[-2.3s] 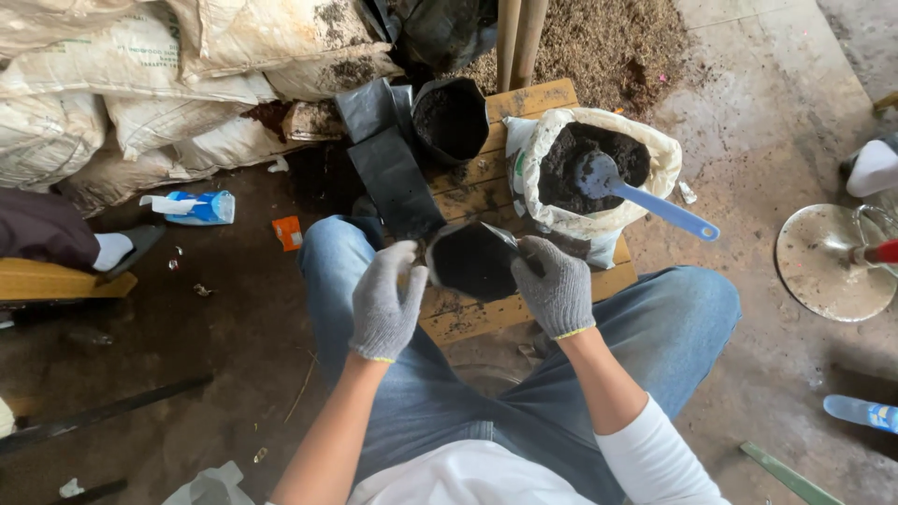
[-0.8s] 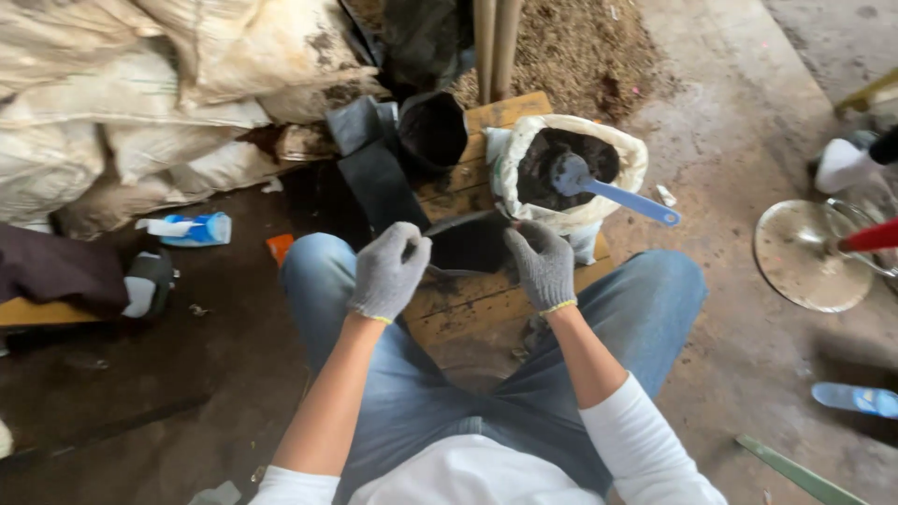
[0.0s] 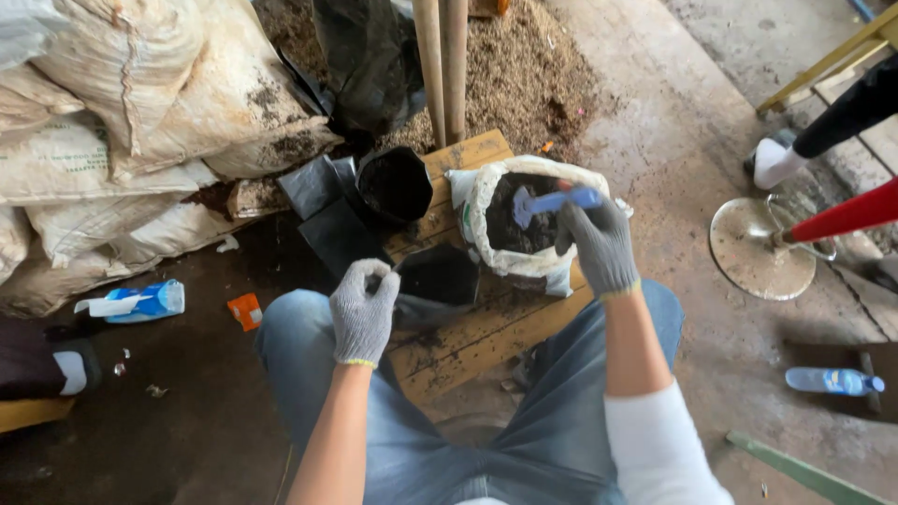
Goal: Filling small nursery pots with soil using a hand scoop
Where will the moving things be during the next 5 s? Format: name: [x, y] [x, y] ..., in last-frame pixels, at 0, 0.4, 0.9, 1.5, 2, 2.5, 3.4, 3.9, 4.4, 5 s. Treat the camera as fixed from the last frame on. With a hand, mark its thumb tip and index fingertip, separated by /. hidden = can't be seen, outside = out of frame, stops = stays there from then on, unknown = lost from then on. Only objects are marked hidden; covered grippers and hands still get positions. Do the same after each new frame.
blue plastic scoop: [554, 202] [569, 213] [554, 218] [579, 208] [601, 203] [592, 206] [608, 203] [589, 212] [584, 211] [548, 245]
right hand: [566, 205]/[560, 192] [564, 217]/[576, 211] [547, 233]/[550, 217] [599, 188]/[583, 205] [605, 202]/[592, 205] [598, 202]/[584, 202] [638, 183]/[616, 204] [612, 191]/[590, 212] [631, 187]/[600, 204] [610, 221]/[569, 244]

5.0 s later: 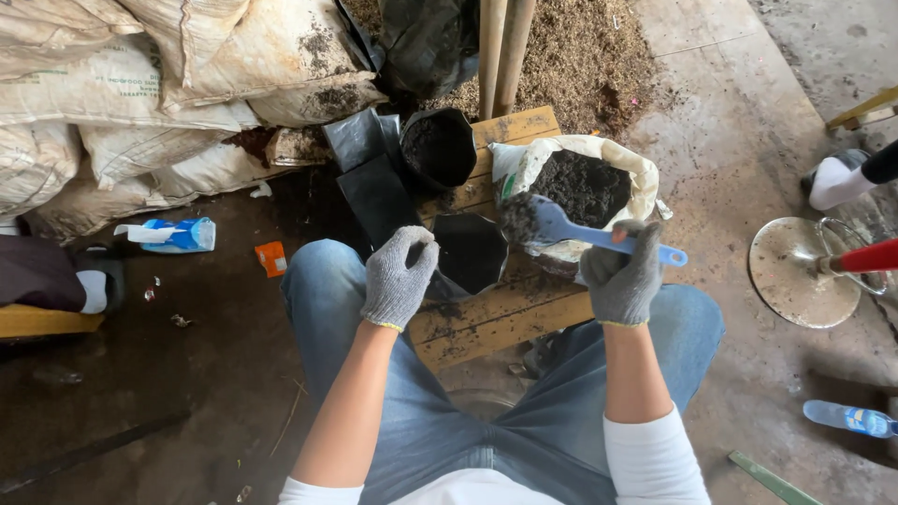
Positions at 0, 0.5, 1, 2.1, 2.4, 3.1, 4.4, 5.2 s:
blue plastic scoop: [596, 237] [483, 281] [484, 284] [499, 288] [507, 288] [647, 224] [629, 206] [634, 210]
black plastic nursery bag: [467, 255] [465, 269] [460, 279] [463, 272] [466, 277] [467, 271] stops
left hand: [436, 245]/[431, 240] [435, 257]/[433, 256] [431, 276]/[430, 267] [433, 278]/[437, 269] [432, 278]/[437, 270] [432, 266]/[436, 259] stops
right hand: [667, 223]/[618, 240] [481, 292]/[477, 282] [479, 291]/[479, 281] [472, 291]/[488, 284] [474, 290]/[487, 280] [685, 218]/[670, 233] [663, 190]/[644, 212] [635, 207]/[623, 214]

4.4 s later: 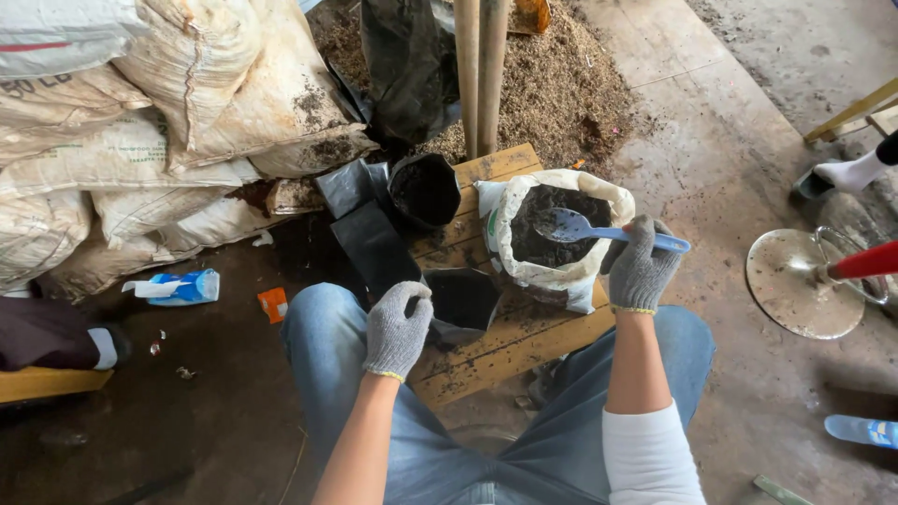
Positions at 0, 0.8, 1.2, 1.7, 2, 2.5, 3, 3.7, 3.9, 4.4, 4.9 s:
blue plastic scoop: [606, 233] [611, 237] [579, 257] [638, 224] [632, 239] [635, 236] [642, 238] [597, 242] [534, 279] [482, 318] [476, 316]
right hand: [635, 216]/[622, 238] [612, 233]/[602, 241] [589, 274]/[574, 264] [660, 210]/[633, 227] [672, 230]/[628, 239] [688, 233]/[646, 232] [689, 233]/[644, 234] [669, 239]/[620, 248] [607, 257]/[561, 279] [479, 322]/[469, 317] [477, 326]/[474, 314]

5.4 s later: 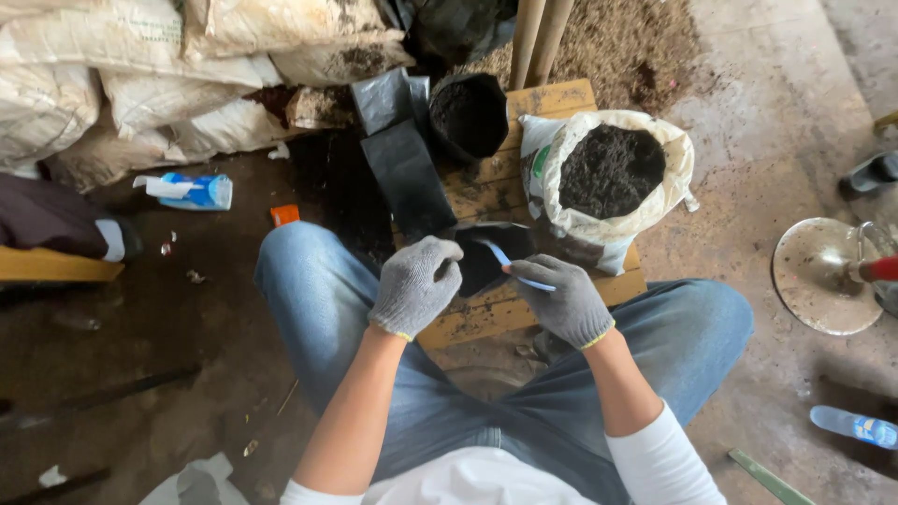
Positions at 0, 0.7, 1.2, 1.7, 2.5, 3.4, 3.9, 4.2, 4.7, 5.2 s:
blue plastic scoop: [509, 265] [528, 274] [544, 266] [547, 262] [548, 266] [639, 243] [655, 229] [647, 233] [556, 255] [523, 273]
left hand: [454, 259]/[462, 253] [456, 257]/[461, 252] [455, 250]/[461, 245] [456, 246]/[462, 240] [458, 241]/[462, 237] stops
right hand: [514, 277]/[509, 266] [506, 279]/[519, 267] [523, 261]/[529, 259] [511, 258]/[519, 251] [520, 258]/[522, 256] [695, 245]/[634, 256] [742, 243]/[681, 240] [751, 253]/[688, 246] [633, 243]/[584, 255] [521, 271]/[510, 270]

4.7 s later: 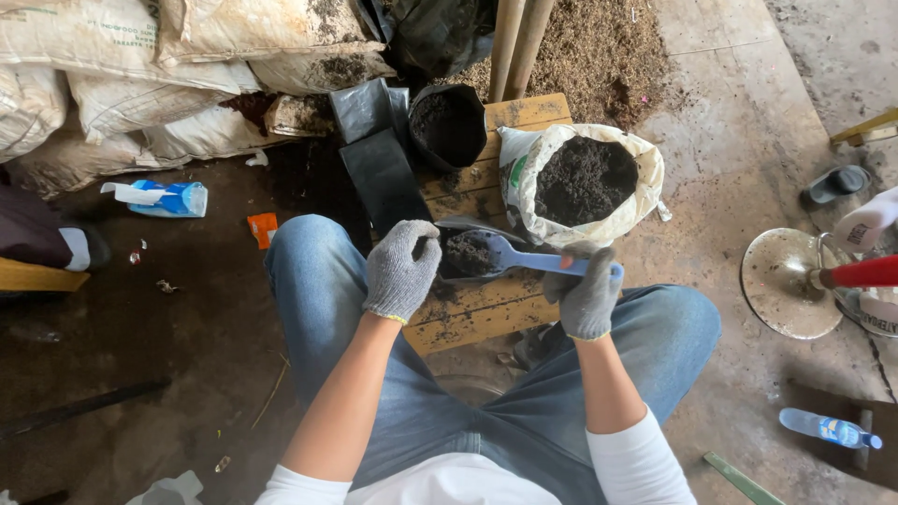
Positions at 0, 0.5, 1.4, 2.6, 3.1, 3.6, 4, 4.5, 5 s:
blue plastic scoop: [536, 261] [504, 278] [505, 269] [509, 262] [509, 264] [508, 264] [514, 260] [504, 265] [515, 254]
left hand: [436, 240]/[439, 236] [438, 243]/[442, 238] [438, 241]/[442, 236] [439, 238]/[441, 235] [437, 238]/[440, 236] [436, 240]/[441, 237] [436, 238]/[441, 234] [446, 241]/[440, 226] [463, 272]/[453, 239]
right hand: [608, 247]/[562, 261] [502, 276]/[491, 275] [497, 278]/[499, 268] [500, 263]/[500, 253] [502, 260]/[500, 251] [494, 268]/[491, 258] [498, 262]/[498, 249] [499, 266]/[498, 254] [512, 264]/[510, 247]

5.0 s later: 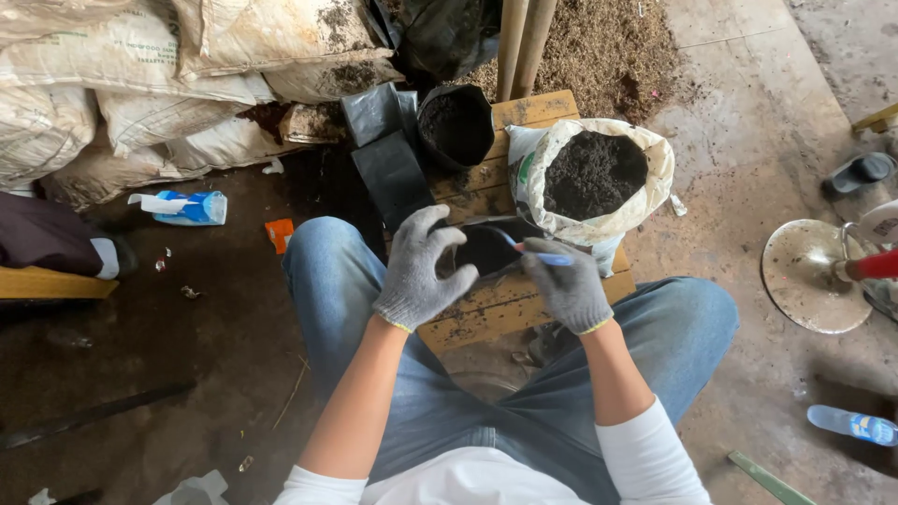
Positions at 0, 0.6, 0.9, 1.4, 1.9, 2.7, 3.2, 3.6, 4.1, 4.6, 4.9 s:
blue plastic scoop: [525, 250] [685, 210] [637, 204] [659, 212] [643, 195] [637, 205] [649, 208] [650, 209] [646, 212] [616, 228] [653, 226]
left hand: [474, 269]/[463, 237] [483, 271]/[474, 262] [483, 268]/[474, 261] [480, 262]/[471, 255] [478, 263]/[470, 256] [476, 261]/[468, 255] [478, 263]/[470, 255] [465, 246]/[460, 234] [453, 239]/[442, 225] stops
right hand: [523, 260]/[520, 244] [735, 232]/[717, 222] [629, 217]/[629, 197] [651, 218]/[643, 203] [645, 197]/[631, 185] [662, 219]/[644, 208] [666, 218]/[657, 208] [679, 215]/[663, 205] [674, 219]/[655, 211] [644, 230]/[624, 223] [677, 233]/[656, 223]

